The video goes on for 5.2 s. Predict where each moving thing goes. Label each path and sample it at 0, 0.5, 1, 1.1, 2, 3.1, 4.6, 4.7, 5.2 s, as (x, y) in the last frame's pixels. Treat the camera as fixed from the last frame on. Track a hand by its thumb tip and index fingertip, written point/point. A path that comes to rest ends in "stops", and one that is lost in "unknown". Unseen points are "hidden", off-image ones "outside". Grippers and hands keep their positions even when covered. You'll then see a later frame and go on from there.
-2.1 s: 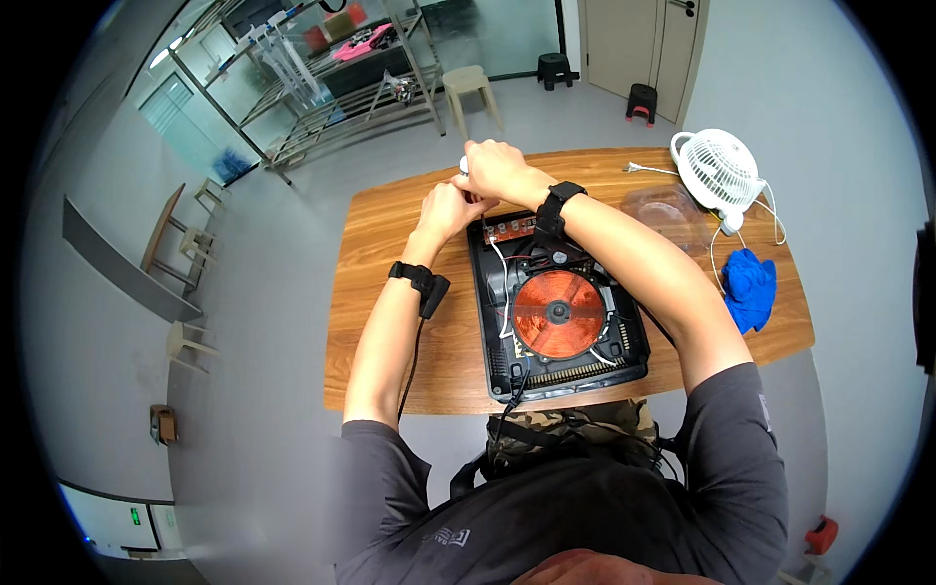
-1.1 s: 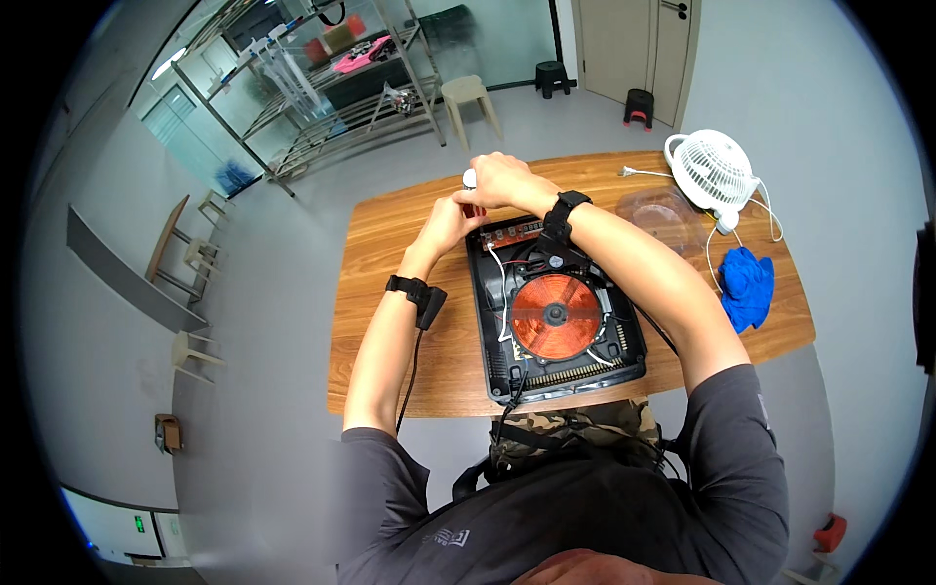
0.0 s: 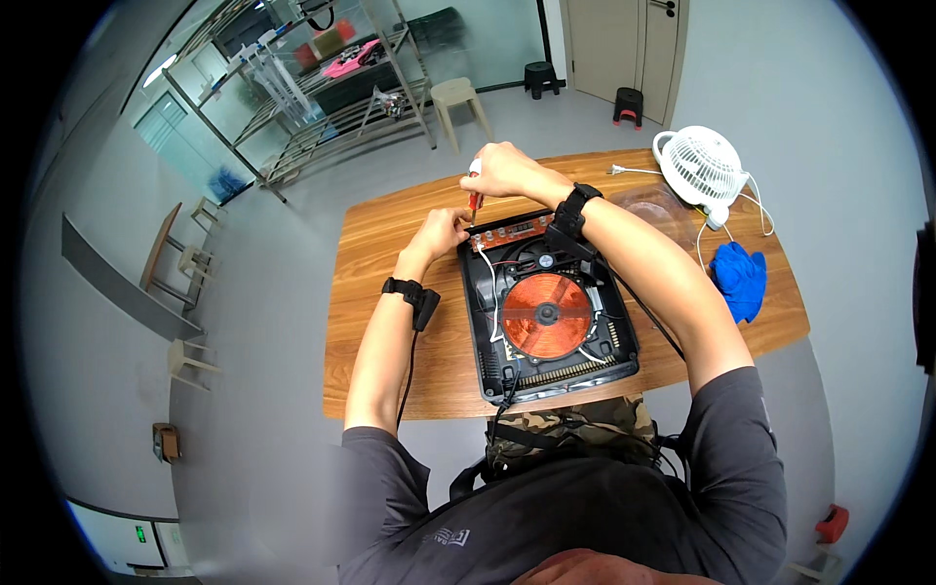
red and white screwdriver: (475, 195) (522, 176) (694, 238) (700, 240) (728, 251) (635, 278) (630, 285) stops
left hand: (463, 234)/(467, 223) (475, 225)/(474, 221) (599, 206)/(600, 204) (622, 211)/(622, 209) (628, 219)/(628, 214) (471, 261)/(460, 261) (476, 243)/(468, 244) stops
right hand: (464, 184)/(484, 183) (502, 167)/(516, 168) (676, 249)/(679, 225) (683, 253)/(688, 232) (692, 263)/(696, 242) (639, 289)/(642, 266) (568, 216)/(579, 218) (565, 217)/(576, 219) (563, 222)/(576, 228)

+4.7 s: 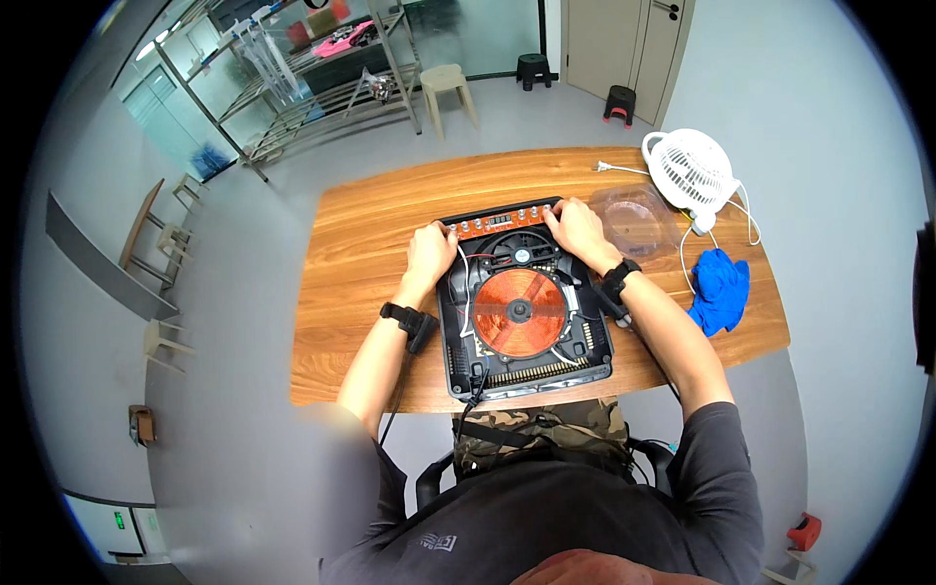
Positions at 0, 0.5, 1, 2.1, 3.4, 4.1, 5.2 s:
long orange control circuit board: (500, 221) (502, 221) (507, 216) (515, 230) (536, 306) (540, 317) (541, 317)
left hand: (452, 232)/(444, 234) (452, 233)/(444, 235) (452, 229)/(446, 230) (447, 232)/(444, 233) (453, 316)/(450, 312) (467, 345)/(474, 306) (470, 341)/(471, 310)
right hand: (545, 211)/(557, 215) (543, 216)/(556, 223) (553, 216)/(563, 219) (571, 228)/(579, 233) (605, 292)/(597, 290) (600, 316)/(596, 288) (596, 326)/(595, 300)

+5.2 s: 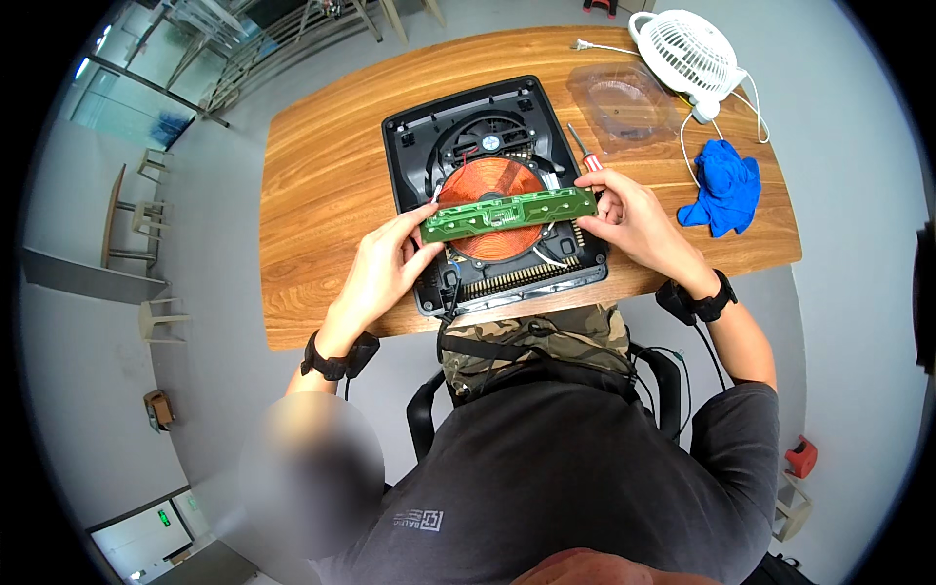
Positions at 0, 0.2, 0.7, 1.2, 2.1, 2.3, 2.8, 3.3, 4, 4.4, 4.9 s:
red and white screwdriver: (591, 161) (591, 161) (591, 161) (591, 161) (598, 170) (599, 169) (629, 102) (537, 64) (536, 52) (530, 45) (527, 39)
long orange control circuit board: (507, 214) (499, 189) (397, 110) (301, 202) (326, 197) stops
left hand: (436, 248)/(433, 213) (424, 206)/(423, 198) (320, 149)/(332, 176) (299, 242)/(316, 250) (329, 262)/(347, 278) (334, 258)/(350, 280) (386, 197)/(384, 212) (541, 105)/(540, 88) (540, 98)/(536, 93) (536, 95)/(525, 85) (537, 97)/(521, 87)
right hand: (586, 221)/(582, 189) (576, 183)/(577, 177) (541, 123)/(546, 124) (581, 170)/(582, 161) (600, 208)/(617, 181) (602, 202)/(614, 180) (646, 102)/(659, 98) (537, 69)/(561, 69) (524, 70)/(551, 72) (517, 61)/(532, 40) (506, 66)/(519, 49)

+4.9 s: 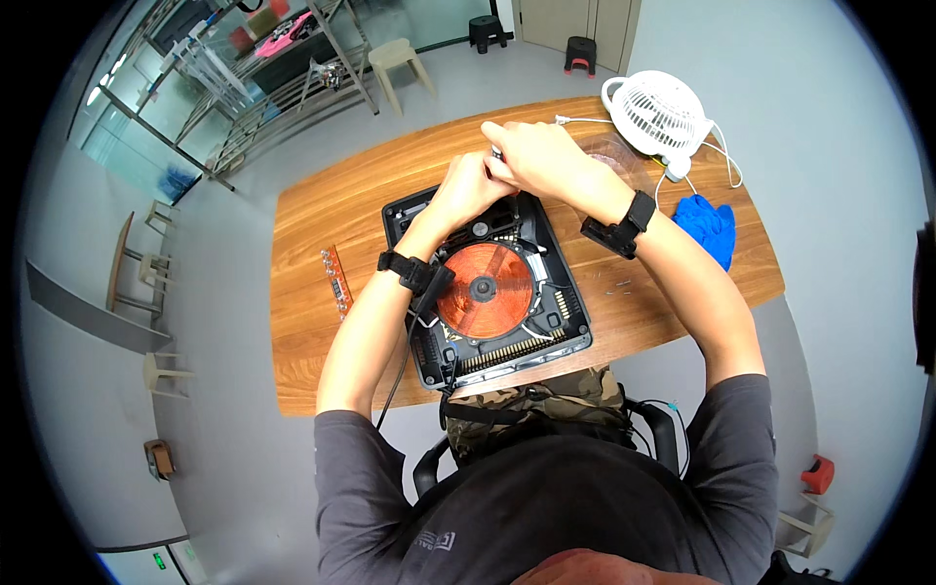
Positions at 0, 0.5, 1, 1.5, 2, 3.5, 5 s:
red and white screwdriver: (497, 155) (501, 157) (499, 157) (503, 161) (503, 159) (508, 161) (547, 165)
left hand: (518, 184)/(504, 174) (522, 175)/(506, 172) (518, 185)/(505, 177) (528, 182)/(514, 175) (526, 191)/(508, 180) (529, 189)/(507, 177) (533, 211)/(525, 203)
right hand: (489, 158)/(499, 140) (482, 153)/(525, 143) (491, 155)/(506, 142) (492, 157)/(494, 135) (495, 164)/(508, 142) (497, 161)/(518, 138) (547, 147)/(562, 128)

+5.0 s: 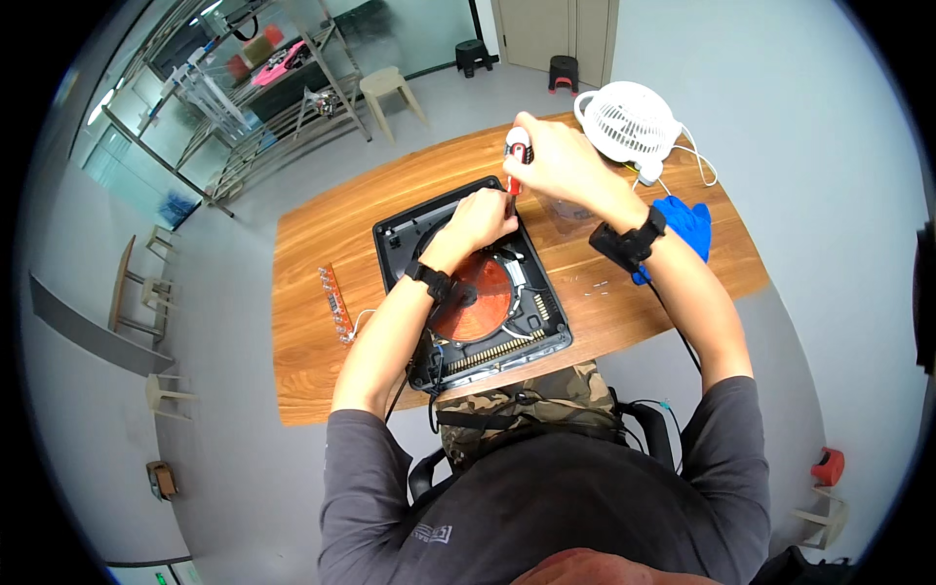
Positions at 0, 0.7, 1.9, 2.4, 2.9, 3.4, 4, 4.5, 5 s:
red and white screwdriver: (515, 175) (606, 183) (409, 196) (413, 199) (403, 194) (401, 205) (412, 216) (417, 215) (407, 217)
left hand: (512, 223)/(504, 216) (570, 257)/(570, 250) (417, 222)/(418, 216) (423, 225)/(421, 219) (421, 222)/(420, 213) (423, 225)/(410, 225) (429, 228)/(408, 224) (428, 224)/(413, 220) (422, 222)/(409, 219)
right hand: (514, 160)/(528, 142) (607, 161)/(614, 143) (399, 206)/(408, 182) (402, 207)/(410, 183) (402, 210)/(402, 183) (392, 216)/(402, 189) (391, 206)/(404, 186) (391, 211)/(396, 192) (391, 212)/(389, 192)

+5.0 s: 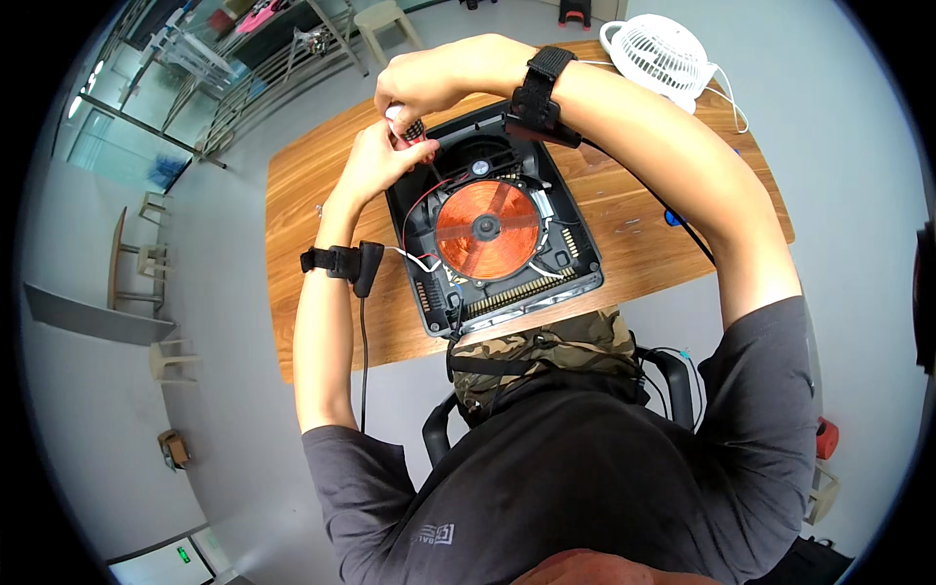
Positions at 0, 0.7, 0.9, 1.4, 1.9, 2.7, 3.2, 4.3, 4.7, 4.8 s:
right hand: (399, 134)/(396, 113) (410, 124)/(405, 109) (411, 126)/(391, 118) (400, 127)/(406, 108) (399, 122)/(417, 97) (409, 122)/(402, 108) (382, 136)/(399, 107) (411, 126)/(402, 118) (400, 125)/(408, 105) (403, 131)/(404, 113)

